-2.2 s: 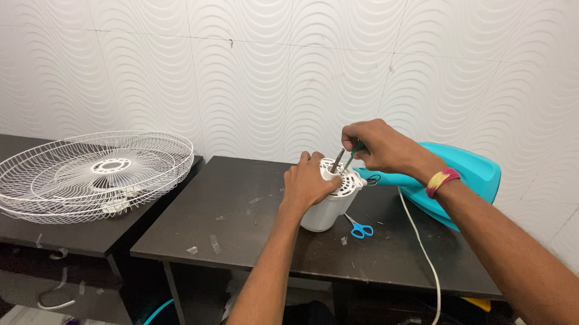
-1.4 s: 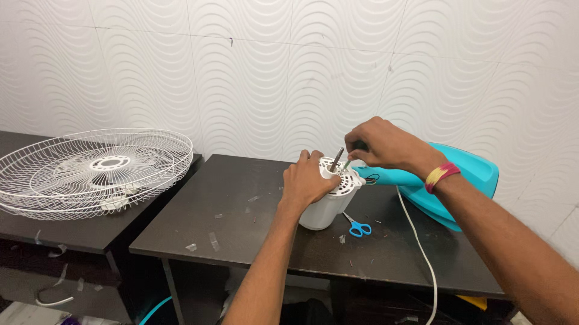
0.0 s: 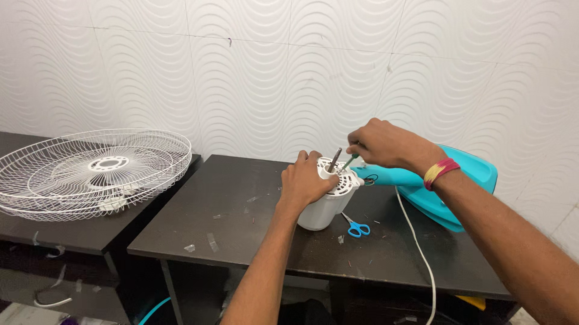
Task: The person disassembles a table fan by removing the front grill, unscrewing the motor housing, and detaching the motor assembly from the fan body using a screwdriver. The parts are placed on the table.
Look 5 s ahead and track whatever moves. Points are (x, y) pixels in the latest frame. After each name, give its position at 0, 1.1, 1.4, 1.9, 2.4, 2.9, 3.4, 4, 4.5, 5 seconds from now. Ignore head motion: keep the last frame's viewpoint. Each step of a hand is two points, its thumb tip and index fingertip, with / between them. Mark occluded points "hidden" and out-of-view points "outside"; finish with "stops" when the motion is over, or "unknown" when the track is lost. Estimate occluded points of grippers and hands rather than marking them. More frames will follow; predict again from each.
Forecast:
green-handled screwdriver: (351, 159) (351, 138) (348, 140) (351, 144) (352, 147) (362, 149) (361, 152) (361, 151) (356, 153) (362, 153)
left hand: (335, 182)/(317, 159) (337, 180)/(328, 164) (342, 182)/(328, 167) (340, 180)/(330, 168) (332, 155)/(335, 160) (343, 162)/(338, 162) stops
right hand: (350, 151)/(360, 153) (348, 136)/(354, 119) (346, 138)/(346, 119) (347, 142)/(349, 120) (348, 144)/(352, 123) (358, 146)/(365, 128) (356, 150)/(364, 132) (356, 151)/(361, 131) (348, 155)/(350, 130) (353, 154)/(357, 140)

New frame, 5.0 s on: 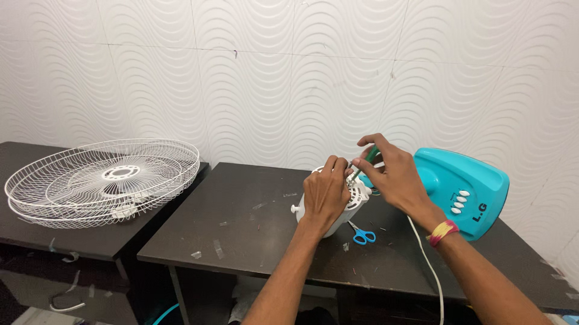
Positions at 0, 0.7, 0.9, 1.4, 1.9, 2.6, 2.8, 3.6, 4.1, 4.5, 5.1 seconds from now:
green-handled screwdriver: (366, 160) (401, 155) (380, 186) hidden hidden hidden hidden (350, 222) (350, 220) (348, 223) hidden
turquoise table fan body: (425, 181) (432, 184) (418, 182) (414, 183) (413, 182) (412, 185) (410, 184) (412, 186) (413, 187) (414, 189) (410, 191)
white motor housing cover: (334, 217) (306, 203) (303, 198) (310, 185) (310, 184) (307, 185) stops
left hand: (349, 169)/(343, 171) (349, 178)/(343, 179) (347, 192)/(343, 190) (333, 224)/(337, 216) (331, 233)/(324, 205) (330, 212)/(335, 195) (324, 206)/(334, 195) (342, 214)/(334, 195) (345, 216)/(339, 190) (349, 214)/(337, 192) (308, 215)/(291, 206)
right hand: (356, 161)/(361, 147) (395, 160)/(393, 143) (366, 192)/(367, 171) (346, 235)/(340, 184) (338, 219)/(346, 192) (343, 226)/(352, 199) (338, 228)/(351, 208) (329, 223)/(345, 217) (341, 225)/(347, 218) (335, 227)/(348, 217) (328, 217)/(324, 193)

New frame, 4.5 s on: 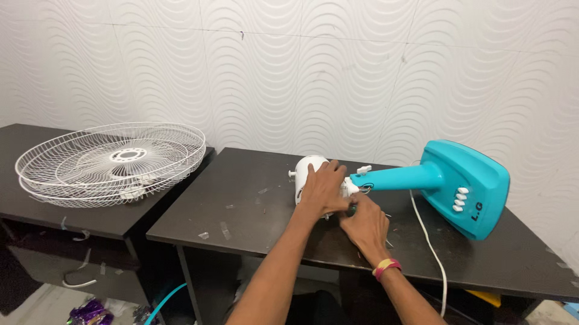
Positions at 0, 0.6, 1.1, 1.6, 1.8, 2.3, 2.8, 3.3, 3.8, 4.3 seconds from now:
green-handled screwdriver: (351, 209) hidden hidden hidden hidden (343, 164) (348, 164) hidden hidden hidden
left hand: (352, 201)/(342, 179) (311, 201)/(295, 191) (315, 194)/(296, 193) (318, 202)/(305, 182) (322, 208)/(305, 178) (320, 205)/(305, 177) (319, 207)/(305, 181) (317, 202)/(298, 195) (306, 198)/(295, 194) (305, 189)/(295, 192)
right hand: (338, 213)/(352, 204) (331, 203)/(328, 178) (311, 200)/(310, 177) (314, 192)/(307, 178) (318, 193)/(311, 179) (321, 200)/(310, 186) (321, 191)/(307, 179) (339, 199)/(321, 167) (331, 211)/(321, 165) (317, 210)/(332, 158)

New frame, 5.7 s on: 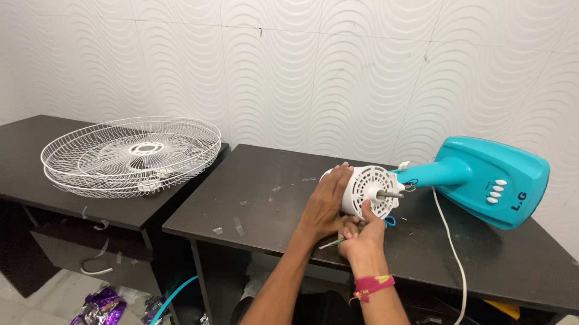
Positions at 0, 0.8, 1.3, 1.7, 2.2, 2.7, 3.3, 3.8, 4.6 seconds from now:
green-handled screwdriver: (337, 242) (341, 239) (392, 257) (395, 249) (377, 243) (389, 255) (433, 245) (431, 246) hidden
left hand: (363, 217)/(348, 167) (352, 213)/(350, 168) (346, 211)/(351, 169) (346, 209)/(351, 169) (347, 207)/(348, 169) (348, 207)/(348, 170) (347, 212)/(349, 169) (318, 189)/(314, 172) (318, 180)/(318, 177)
right hand: (368, 198)/(361, 213) (369, 200)/(362, 209) (386, 206)/(387, 211) (389, 202)/(387, 206) (388, 200)/(386, 198) (388, 196)/(390, 206) (360, 208)/(372, 210) (365, 203)/(376, 210) (367, 210)/(378, 217)

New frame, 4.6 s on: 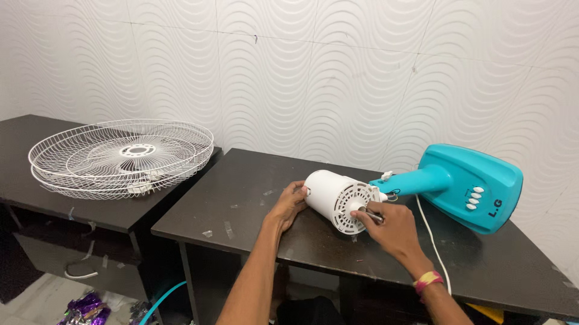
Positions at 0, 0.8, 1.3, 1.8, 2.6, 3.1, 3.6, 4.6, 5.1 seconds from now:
white motor housing cover: (327, 192) (343, 203) (347, 208) (348, 207) (343, 197) (336, 194) (332, 190) (329, 187) (328, 187)
left hand: (308, 185)/(308, 182) (326, 200)/(326, 178) (332, 210)/(334, 188) (330, 207)/(333, 186) (342, 228)/(321, 171) (330, 222)/(314, 172) (334, 217)/(313, 190) (304, 180)/(307, 184) (305, 181)/(306, 182)
right hand: (355, 214)/(366, 221) (381, 170)/(383, 181) (383, 168)/(384, 177) (386, 169)/(384, 181) (384, 178)/(380, 187) (379, 181)/(374, 189) (371, 181)/(368, 189) (362, 204)/(360, 215) (355, 209)/(355, 214)

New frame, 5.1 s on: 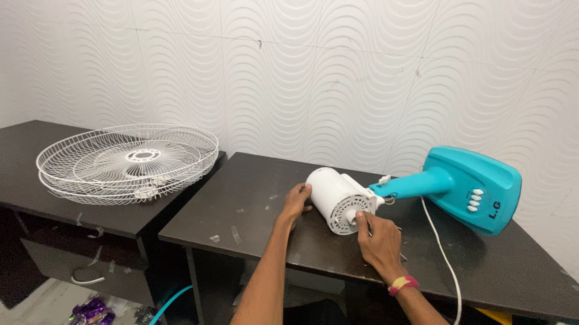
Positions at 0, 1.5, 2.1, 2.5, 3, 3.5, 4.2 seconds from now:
white motor housing cover: (330, 191) (329, 194) (329, 194) (329, 195) (330, 193) (331, 194) (320, 185)
left hand: (308, 185)/(308, 186) (309, 192)/(308, 181) (309, 193)/(307, 182) (309, 194)/(308, 183) (334, 197)/(308, 170) (336, 200)/(321, 174) (322, 192)/(306, 168)
right hand: (358, 213)/(358, 218) (352, 225)/(358, 227) (350, 226)/(359, 227) (352, 225)/(359, 229) (350, 223)/(359, 229) (348, 223)/(361, 229) (360, 220)/(361, 229)

